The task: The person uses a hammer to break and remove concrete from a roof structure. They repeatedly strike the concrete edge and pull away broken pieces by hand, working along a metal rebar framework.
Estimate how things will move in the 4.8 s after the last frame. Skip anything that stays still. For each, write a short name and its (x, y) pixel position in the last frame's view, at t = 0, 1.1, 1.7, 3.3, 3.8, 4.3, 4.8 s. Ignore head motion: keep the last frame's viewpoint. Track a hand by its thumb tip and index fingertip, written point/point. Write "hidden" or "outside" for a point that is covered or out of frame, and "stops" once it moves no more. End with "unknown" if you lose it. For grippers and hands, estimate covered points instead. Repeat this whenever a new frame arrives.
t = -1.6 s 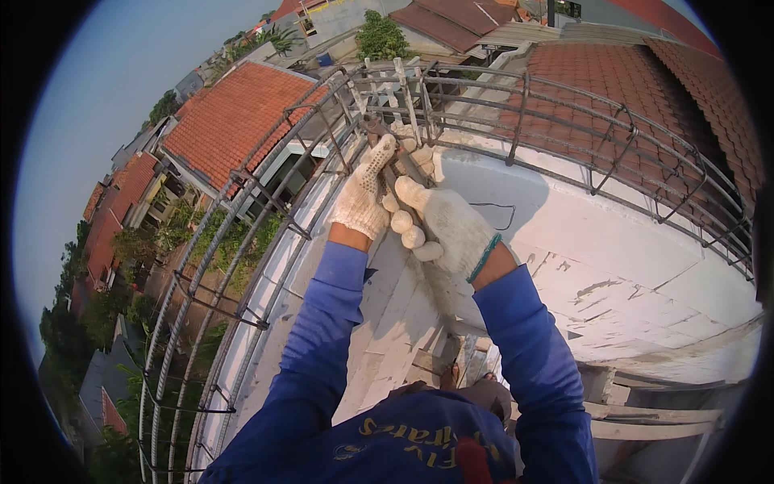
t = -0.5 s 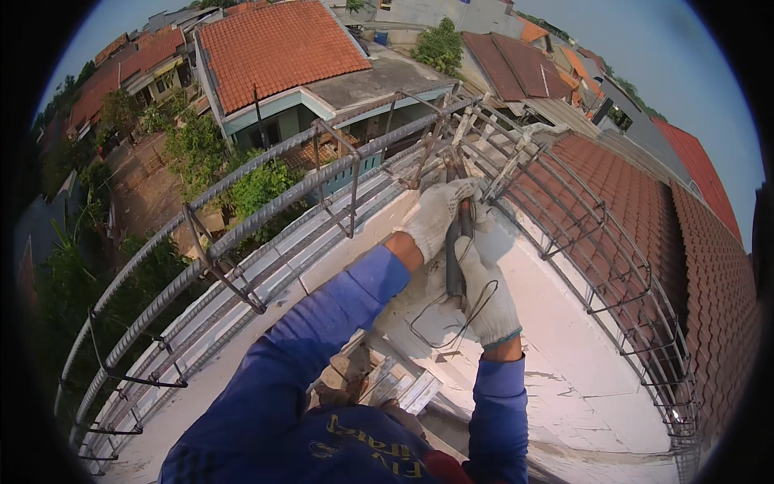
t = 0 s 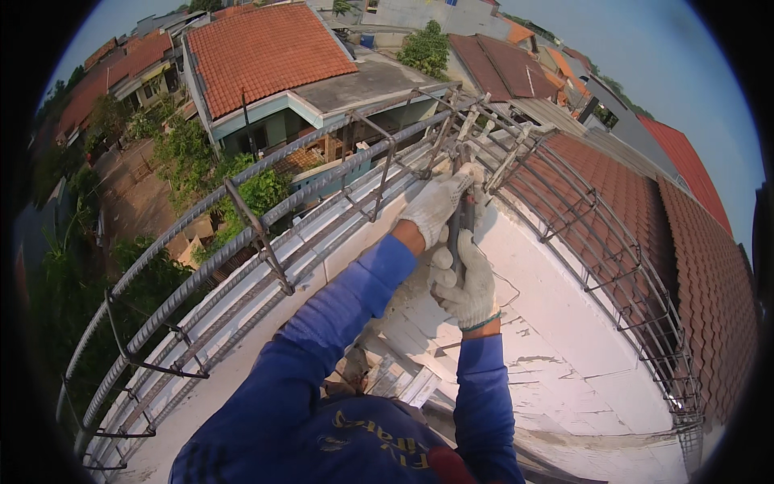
metal pincers with dark and orange handles: (462, 214) (471, 347) (470, 362) (687, 360) (666, 368) stops
thin dark tie wire: (505, 288) hidden (495, 321) (438, 213) (438, 218) (464, 238) (451, 307)
left hand: (464, 170)/(473, 184) (461, 333)/(466, 331) (482, 330)/(492, 318) (471, 148)/(461, 140) (485, 152)/(478, 139) (477, 205)/(479, 187) (460, 305)/(461, 288)
right hand: (470, 234)/(447, 235) (464, 386)/(453, 358) (455, 408)/(436, 380) (693, 335)/(684, 347) unknown

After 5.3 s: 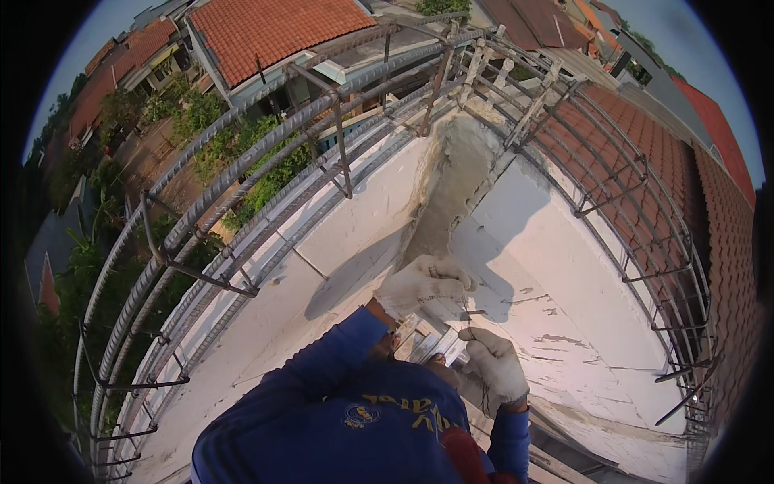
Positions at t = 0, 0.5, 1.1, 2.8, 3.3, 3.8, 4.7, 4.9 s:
thin dark tie wire: (467, 309) (478, 307) (483, 295) (506, 257) (482, 223) (475, 208) (482, 221) (475, 219)
left hand: (463, 288)/(469, 287) (459, 283)/(463, 275) (467, 284)/(471, 274) (500, 116)/(511, 119) (496, 141)/(511, 125) (491, 152)/(503, 138) (468, 212)/(480, 187) (445, 222)/(473, 211)
right hand: (473, 344)/(466, 337) (497, 337)/(499, 323) (497, 327)/(497, 308) (521, 165)/(523, 140) (522, 153)/(518, 142) (536, 130)/(534, 134) (709, 378)/(717, 379) (701, 380)/(710, 381)

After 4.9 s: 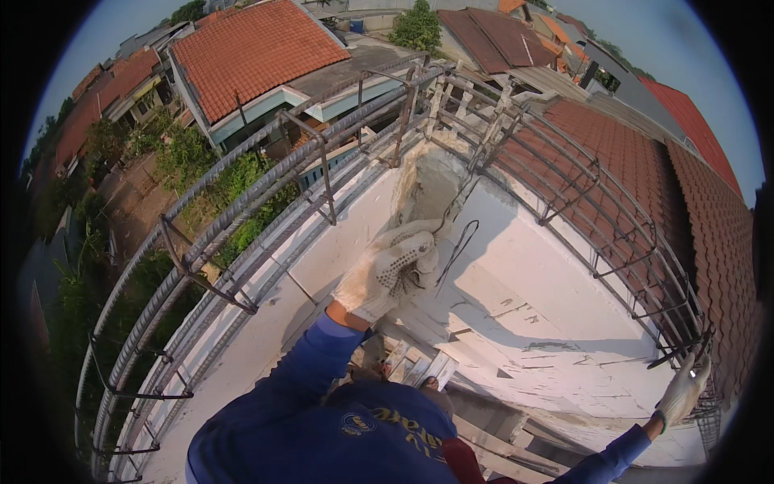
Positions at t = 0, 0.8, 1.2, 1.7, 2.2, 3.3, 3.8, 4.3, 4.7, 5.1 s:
metal pincers with dark and orange handles: (688, 347) (589, 334) (535, 323) (448, 234) (455, 221) (461, 209) (464, 212) (473, 222) (466, 225) (493, 219)
thin dark tie wire: (445, 236) (414, 272) (414, 271) (421, 270) (437, 254) (428, 281) (403, 279) (444, 327) (489, 301) (438, 308)
left hand: (418, 240)/(443, 230) (402, 274)/(437, 271) (396, 272)/(433, 266) (389, 282)/(434, 267) (401, 271)/(437, 259) (417, 298)/(437, 287) (396, 219)/(416, 215) (495, 179)/(501, 192) (498, 181)/(496, 204) (516, 190)/(502, 212)

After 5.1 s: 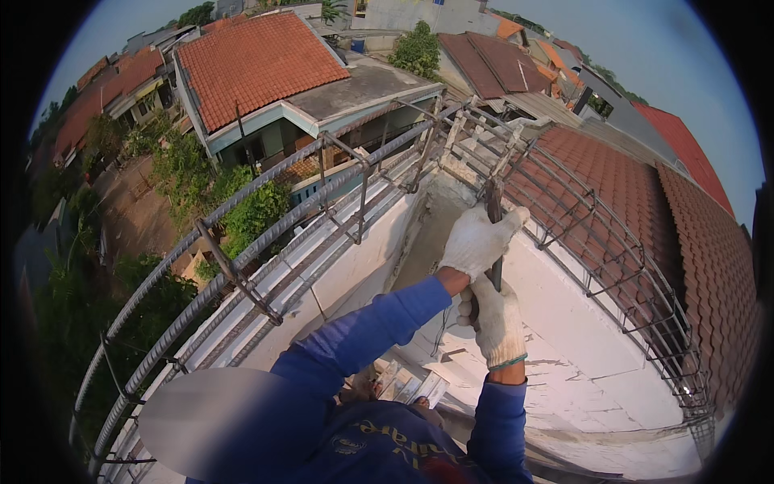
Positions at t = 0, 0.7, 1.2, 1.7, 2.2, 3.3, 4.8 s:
metal pincers with dark and orange handles: (495, 242) (500, 242) (486, 249) (489, 246) (505, 243) (494, 258) (478, 243)
thin dark tie wire: (443, 324) (468, 318) (527, 328) (495, 322) (467, 315) (456, 321) (447, 310)
left hand: (517, 215)/(503, 236) (508, 210)/(506, 224) (505, 205)/(510, 229) (499, 207)/(513, 219) (510, 211)/(504, 221) (514, 205)/(514, 224) (468, 223)/(467, 210)
right hand: (479, 273)/(471, 278) (492, 274)/(506, 263) (483, 276)/(478, 275) (494, 270)/(474, 270) (498, 277)/(513, 269) (496, 276)/(483, 282) (460, 278)/(462, 251)

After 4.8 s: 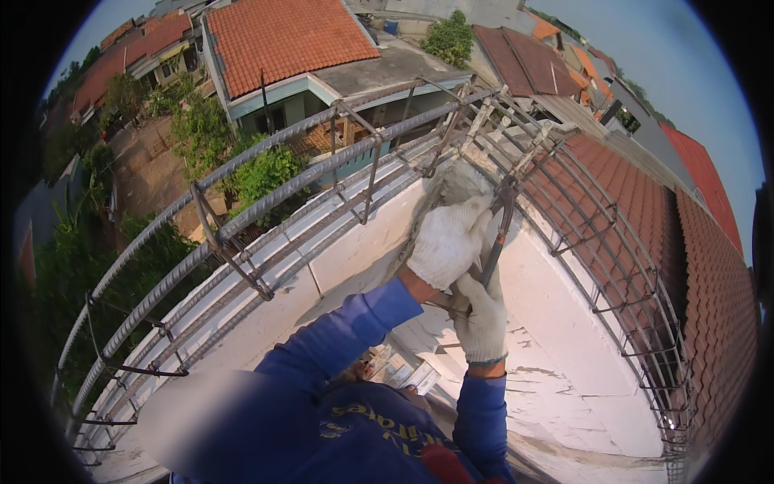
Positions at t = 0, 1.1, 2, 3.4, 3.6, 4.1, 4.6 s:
metal pincers with dark and orange handles: (492, 242) (636, 328) (495, 343) (508, 342) (505, 286) (483, 234) (500, 319)
thin dark tie wire: (450, 306) (441, 279) (474, 258) (468, 282) (454, 277) (474, 272) (468, 240)
left hand: (484, 219)/(485, 206) (489, 186)/(499, 191) (488, 170)/(488, 172) (494, 194)/(501, 206) (477, 181)/(484, 191) (482, 169)/(498, 178) (491, 165)/(489, 169)
right hand: (469, 275)/(473, 248) (605, 334)/(601, 312) (474, 368)/(478, 367) (491, 364)/(502, 345) (491, 325)/(510, 284) (468, 270)/(489, 231) (472, 346)/(503, 316)

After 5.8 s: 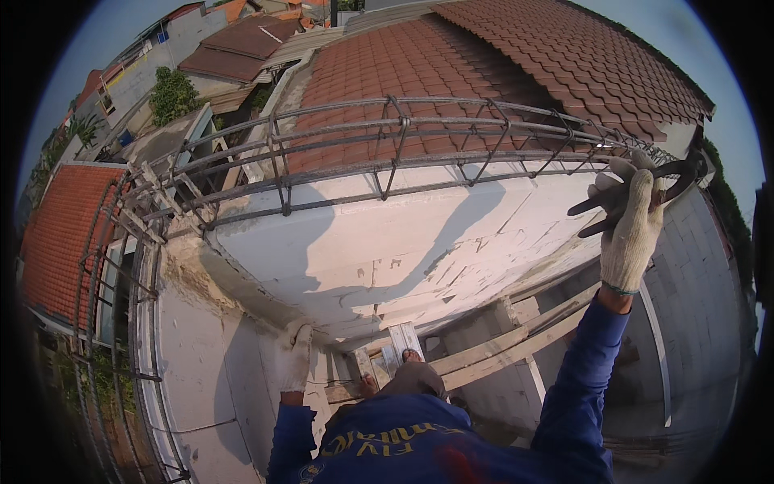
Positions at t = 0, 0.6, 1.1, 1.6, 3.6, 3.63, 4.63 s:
metal pincers with dark and orange handles: (643, 194) (584, 118) (568, 143) (568, 143) (568, 143) (568, 143) hidden
thin dark tie wire: hidden hidden hidden (389, 287) (381, 313) (381, 316) (347, 314)
left hand: (304, 331)/(310, 327) (311, 361)/(315, 358) (329, 327)/(334, 325) (392, 298)/(391, 294) (368, 347)/(368, 326) (369, 349)/(367, 329) (337, 309)/(339, 298)
right hand: (641, 173)/(631, 154) (574, 98)/(569, 95) (581, 123)/(607, 100) (407, 316)/(397, 285) (391, 296)/(396, 297) (390, 298)/(397, 297) (373, 324)/(371, 326)

